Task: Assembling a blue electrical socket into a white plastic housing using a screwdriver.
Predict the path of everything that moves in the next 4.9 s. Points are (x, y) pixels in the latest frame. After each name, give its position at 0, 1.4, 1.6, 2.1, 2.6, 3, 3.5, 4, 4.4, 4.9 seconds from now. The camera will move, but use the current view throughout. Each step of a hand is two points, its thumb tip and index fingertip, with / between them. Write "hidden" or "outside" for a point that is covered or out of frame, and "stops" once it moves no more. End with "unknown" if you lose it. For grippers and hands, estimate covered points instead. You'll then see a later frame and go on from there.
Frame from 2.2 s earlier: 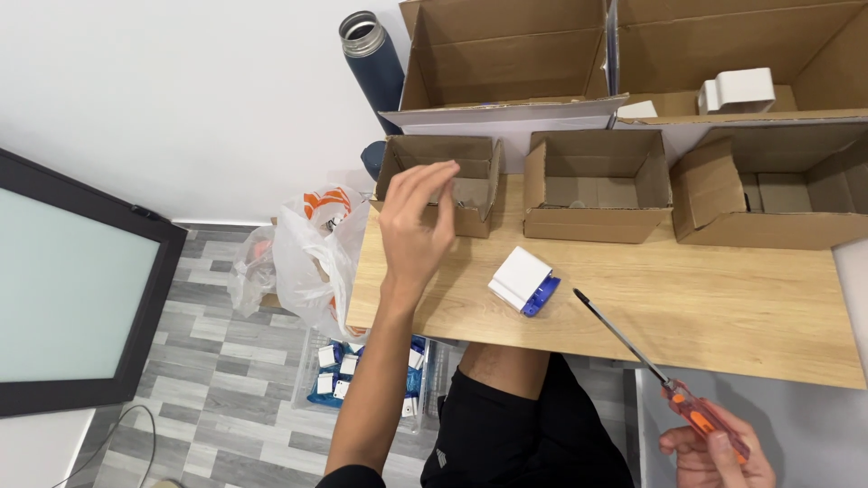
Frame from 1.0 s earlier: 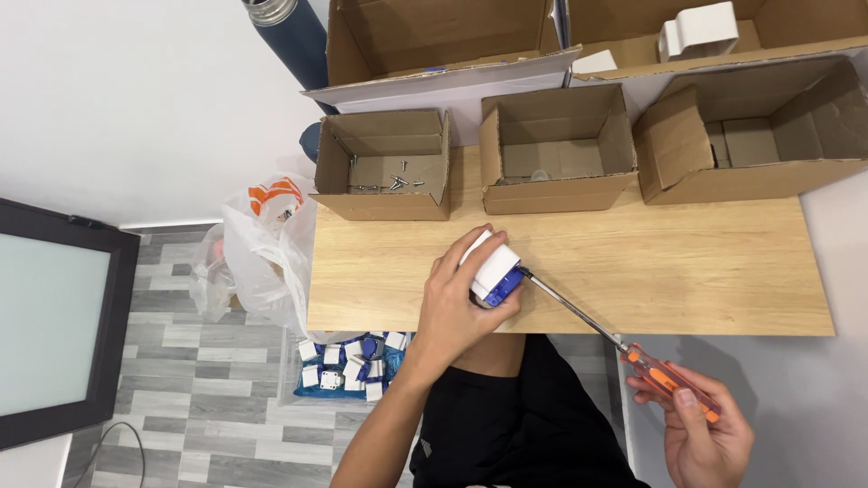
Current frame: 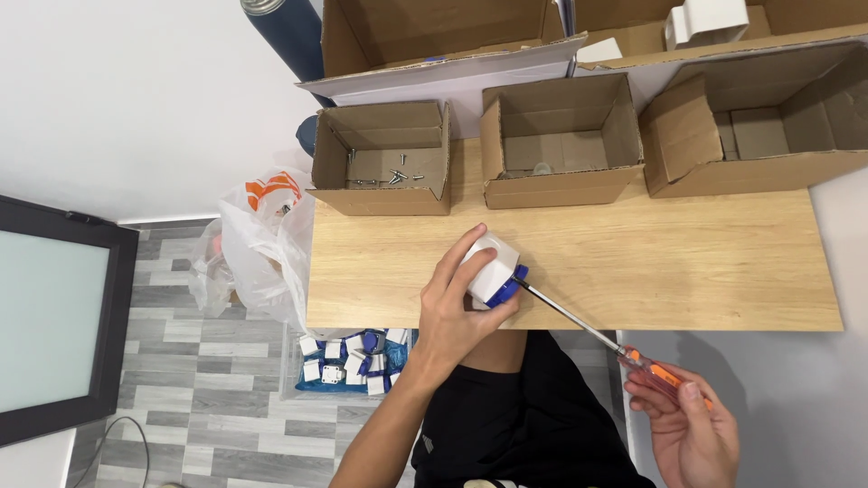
orange-handled screwdriver: (614, 347) (620, 383) (618, 381) (616, 377) (624, 369) (626, 368) (625, 360) (631, 362) stops
left hand: (517, 286)/(492, 255) (525, 287)/(519, 249) stops
right hand: (685, 384)/(659, 370) (682, 419)/(664, 413) (686, 411)/(650, 418) (676, 409)/(649, 413) (675, 419)/(688, 390) (681, 408)/(676, 379) (687, 390)/(673, 371) (669, 405)/(693, 380) (686, 401)/(684, 375) (700, 398)/(678, 380)

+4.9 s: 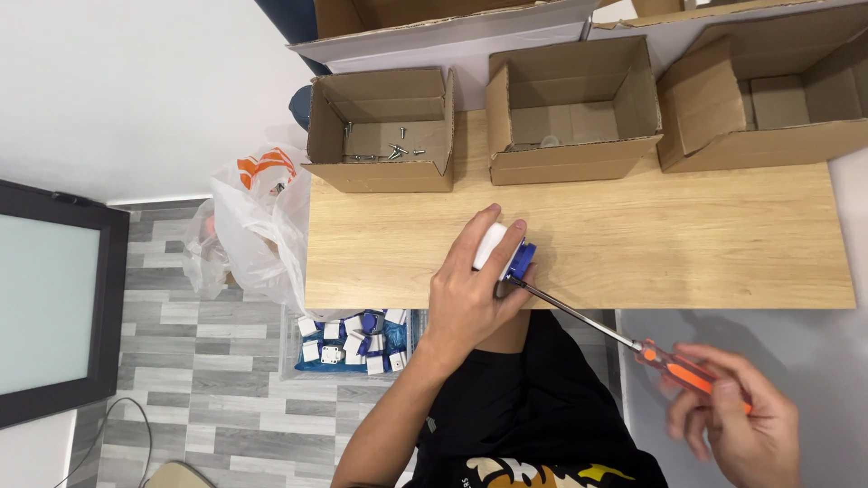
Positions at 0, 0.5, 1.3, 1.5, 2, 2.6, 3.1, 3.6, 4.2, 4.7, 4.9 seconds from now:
right hand: (706, 376)/(683, 359) (675, 391)/(694, 367) (691, 391)/(700, 368) (708, 378)/(683, 357) (673, 389)/(685, 380) (677, 388)/(683, 361) (707, 390)/(697, 362) (688, 389)/(701, 372) (692, 381)/(691, 361) (689, 390)/(693, 359) (704, 375)/(678, 363)

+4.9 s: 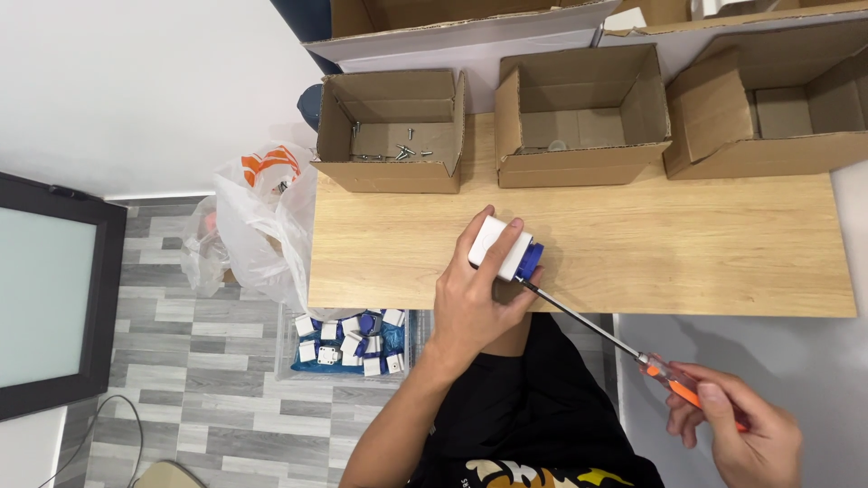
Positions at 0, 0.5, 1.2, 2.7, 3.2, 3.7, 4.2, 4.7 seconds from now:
orange-handled screwdriver: (637, 355) (639, 354) (643, 354) (627, 284) (668, 244) (644, 241) (643, 244) (661, 233)
small silver screw: (518, 279) (518, 278) (515, 276) (491, 235) (479, 197) (402, 158) hidden hidden
left hand: (539, 272)/(519, 224) (539, 270)/(521, 225) (540, 271)/(524, 226) (487, 231)/(499, 227) (466, 198)/(473, 190) (407, 161)/(402, 137) (396, 152)/(408, 146) (476, 238)/(469, 204)
right hand: (706, 382)/(680, 370) (670, 403)/(688, 385) (680, 392)/(706, 378) (675, 318)/(689, 289) (755, 241)/(726, 254) (730, 229)/(702, 250) (727, 234)/(710, 257) (758, 240)/(725, 243)

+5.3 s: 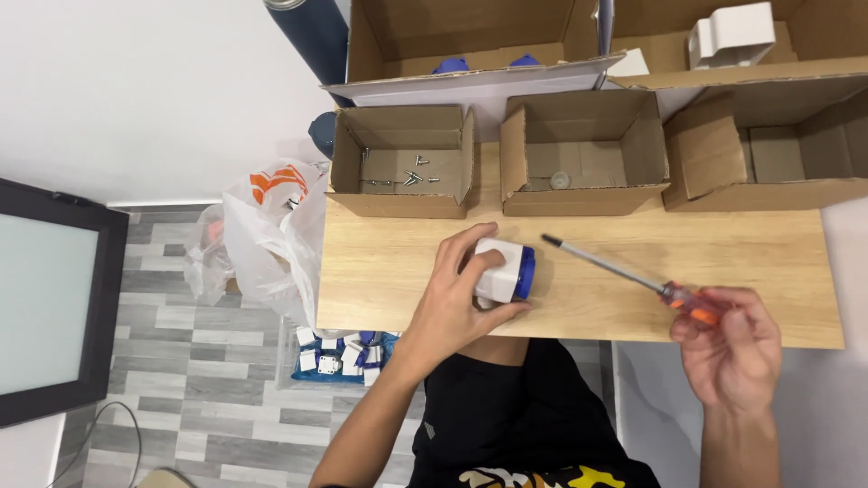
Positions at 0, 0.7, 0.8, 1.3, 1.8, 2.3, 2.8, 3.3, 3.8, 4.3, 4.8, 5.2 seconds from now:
orange-handled screwdriver: (644, 282) (659, 351) (658, 348) (659, 348) (662, 345) (656, 333) (649, 339) (657, 334) (654, 336) (656, 330) (659, 331) (652, 334)
left hand: (527, 307)/(500, 265) (538, 304)/(523, 258) (538, 304)/(523, 259) (537, 305)/(525, 258) (537, 311)/(531, 266) (534, 305)/(528, 267) stops
right hand: (728, 316)/(711, 298) (730, 385)/(728, 365) (730, 382)/(728, 362) (734, 381)/(730, 359) (747, 369)/(733, 347) (721, 362)/(729, 345) (716, 356)/(702, 333) (709, 365)/(725, 342) (733, 338)/(708, 332) (731, 359)/(728, 332) (723, 355)/(725, 333) (721, 349)/(703, 324)

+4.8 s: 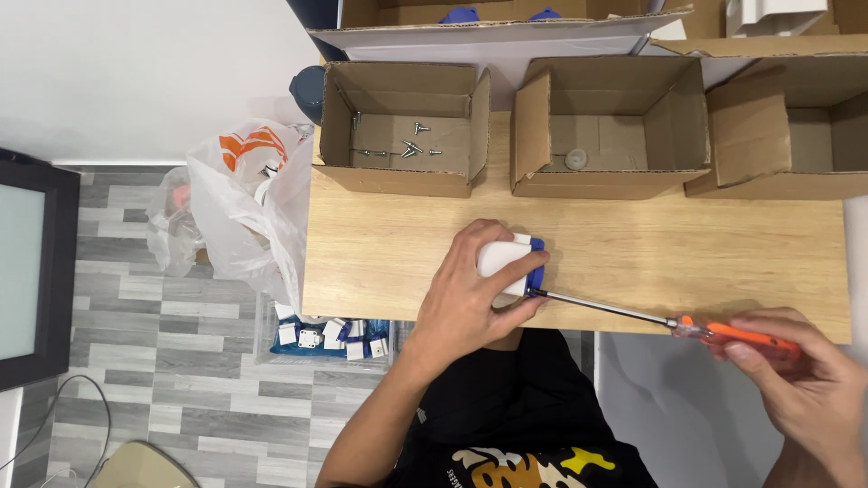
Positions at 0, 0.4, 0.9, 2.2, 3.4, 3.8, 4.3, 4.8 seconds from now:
right hand: (734, 350)/(739, 327) (733, 344)/(714, 317) (721, 365)/(740, 345) (746, 339)/(730, 330) (721, 379)/(730, 354) (731, 358)/(720, 342) (742, 337)/(706, 339) (722, 365)/(739, 344)

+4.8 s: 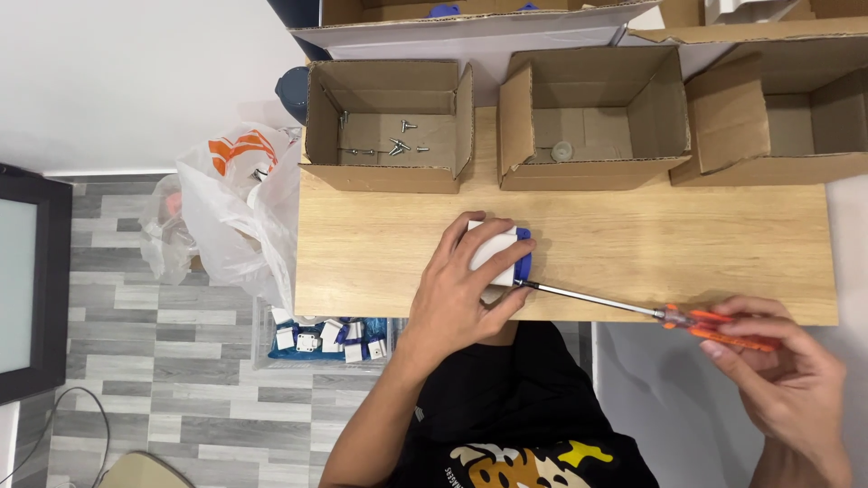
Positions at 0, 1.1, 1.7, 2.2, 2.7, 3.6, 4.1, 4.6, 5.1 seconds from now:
orange-handled screwdriver: (654, 313) (579, 317) (510, 333) (499, 350) (500, 354) (513, 337) (669, 281) (642, 254) (620, 233)
white housing with blue socket: (499, 255) (493, 268) (493, 268) (493, 268) (493, 268) (493, 268) (505, 263) (505, 271) (502, 271)
small silver screw: (518, 282) (506, 251) (461, 229) (468, 253) (446, 332) hidden hidden hidden hidden
left hand: (529, 283)/(529, 246) (484, 293)/(508, 241) (449, 245)/(511, 224) (463, 265)/(512, 274) (471, 334)/(467, 323) (438, 143)/(415, 111) (520, 284)/(498, 217) (515, 300)/(506, 265) (511, 296)/(508, 267)
right hand: (711, 351)/(726, 329) (634, 368)/(633, 342) (548, 406)/(522, 362) (505, 430)/(498, 377) (518, 407)/(523, 363) (541, 390)/(541, 347) (697, 337)/(715, 306) (693, 300)/(692, 270) (640, 272)/(658, 234)

